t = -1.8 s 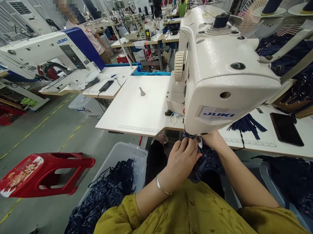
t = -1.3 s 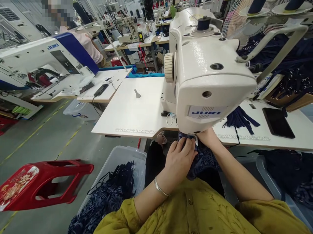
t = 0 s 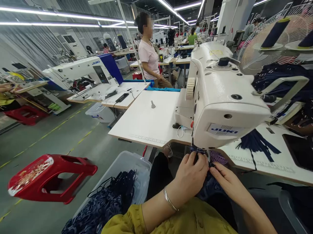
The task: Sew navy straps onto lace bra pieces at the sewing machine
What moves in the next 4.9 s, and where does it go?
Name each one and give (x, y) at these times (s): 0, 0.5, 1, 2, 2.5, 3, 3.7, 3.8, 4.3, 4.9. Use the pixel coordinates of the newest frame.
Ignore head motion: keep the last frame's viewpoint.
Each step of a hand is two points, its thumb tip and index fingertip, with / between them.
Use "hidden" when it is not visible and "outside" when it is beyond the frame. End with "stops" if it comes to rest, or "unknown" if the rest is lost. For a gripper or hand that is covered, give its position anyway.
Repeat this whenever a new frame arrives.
navy patterned bra piece with straps and white label: (210, 182) (213, 187) (210, 187) (211, 176) (211, 174) (216, 172) (221, 171) (220, 171) (209, 171) (213, 175)
left hand: (206, 169)/(207, 155) (224, 199)/(216, 169) (202, 195)/(199, 192) (203, 165)/(206, 155) (204, 163)/(207, 154) (202, 164)/(205, 154) (217, 182)/(210, 157) (211, 180)/(210, 158) (180, 159)/(187, 148) (202, 167)/(211, 159)
right hand: (210, 168)/(210, 174) (217, 174)/(214, 181) (210, 169)/(212, 180) (211, 150)/(212, 150) (210, 149)/(213, 149) (227, 158)/(227, 160) (250, 168)/(253, 175) (251, 166)/(253, 174) (208, 154)/(209, 147) (217, 168)/(212, 158)

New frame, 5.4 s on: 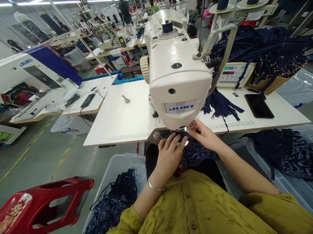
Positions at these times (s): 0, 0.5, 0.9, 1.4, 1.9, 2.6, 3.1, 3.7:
navy patterned bra piece with straps and white label: (193, 150) (192, 150) (191, 149) (191, 150) (190, 149) (192, 151) (193, 157) (196, 165)
left hand: (181, 147)/(187, 138) (177, 148)/(184, 139) (178, 148)/(184, 138) (178, 147)/(183, 137) (177, 148)/(183, 138) (177, 147)/(182, 138) (183, 151)/(187, 145) (189, 154)/(191, 153)
right hand: (188, 131)/(187, 128) (188, 132)/(183, 133) (187, 130)/(182, 133) (187, 130)/(186, 135) (186, 131)/(185, 135) (188, 130)/(186, 127) (195, 148)/(192, 147) (194, 149)/(191, 150)

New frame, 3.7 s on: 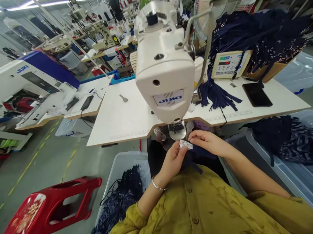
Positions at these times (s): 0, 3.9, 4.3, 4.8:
navy patterned bra piece with straps and white label: (193, 156) (185, 156) (185, 155) (189, 149)
navy patterned bra piece with straps: hidden (119, 81) (132, 88) (132, 88)
left hand: (186, 145)/(188, 145) (120, 80)/(120, 80) (152, 130)/(151, 133) (176, 156)/(172, 160)
right hand: (190, 141)/(188, 142) (188, 156)/(182, 155) (185, 152)/(182, 155) (202, 136)/(202, 136)

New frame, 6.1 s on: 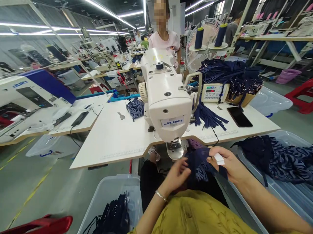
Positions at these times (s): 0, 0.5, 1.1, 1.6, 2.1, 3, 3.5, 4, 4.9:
navy patterned bra piece with straps and white label: (200, 166) (195, 166) (194, 171) (199, 168) (199, 167) (180, 178) stops
left hand: (190, 169)/(186, 158) (186, 170)/(187, 168) (182, 178)/(179, 182) (150, 179)/(150, 189) (101, 202)/(102, 202) (174, 161)/(173, 167) (175, 166)/(177, 168) (172, 164)/(173, 165) (172, 170)/(176, 169)
right hand: (210, 158)/(207, 156) (213, 152)/(212, 146) (218, 179)/(214, 178) (245, 138)/(245, 137) (245, 132)/(242, 131) (182, 162)/(177, 161) (184, 161)/(177, 159) (181, 164)/(176, 160) (182, 167)/(174, 162)

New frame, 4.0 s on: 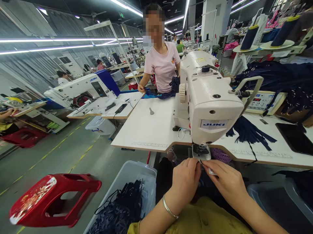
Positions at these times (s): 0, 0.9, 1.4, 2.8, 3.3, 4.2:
navy patterned bra piece with straps and white label: (204, 183) (205, 184) (207, 184) (209, 180) (214, 174) (218, 178)
left hand: (198, 165)/(199, 166) (197, 171)/(201, 172) (202, 171)/(203, 169) (208, 175)/(205, 177) (210, 174)/(212, 173) (214, 173)/(215, 171)
right hand: (207, 168)/(202, 163) (208, 171)/(200, 165) (210, 166)/(206, 164) (213, 175)/(209, 177) (217, 170)/(212, 168) (220, 175)/(218, 177)

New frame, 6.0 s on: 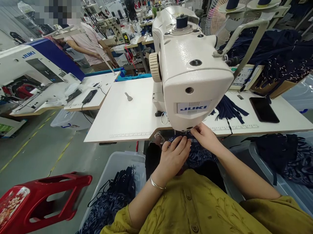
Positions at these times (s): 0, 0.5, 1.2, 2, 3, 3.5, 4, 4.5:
navy patterned bra piece with straps and white label: (197, 153) (197, 153) (198, 152) (185, 176) (178, 161) (153, 159) stops
navy patterned bra piece: hidden hidden hidden hidden hidden (196, 154) (196, 161) (177, 163)
left hand: (187, 150)/(191, 141) (189, 147)/(190, 135) (189, 146)/(189, 135) (190, 150)/(187, 137) (161, 151)/(159, 148) (151, 167)/(149, 165) (181, 150)/(185, 154) (178, 155)/(175, 158)
right hand: (190, 127)/(189, 127) (188, 124)/(186, 126) (186, 123)/(183, 119) (187, 126)/(186, 128) (241, 171)/(236, 173) (197, 155)/(197, 155) (209, 161)/(208, 166) (182, 180)/(175, 160)

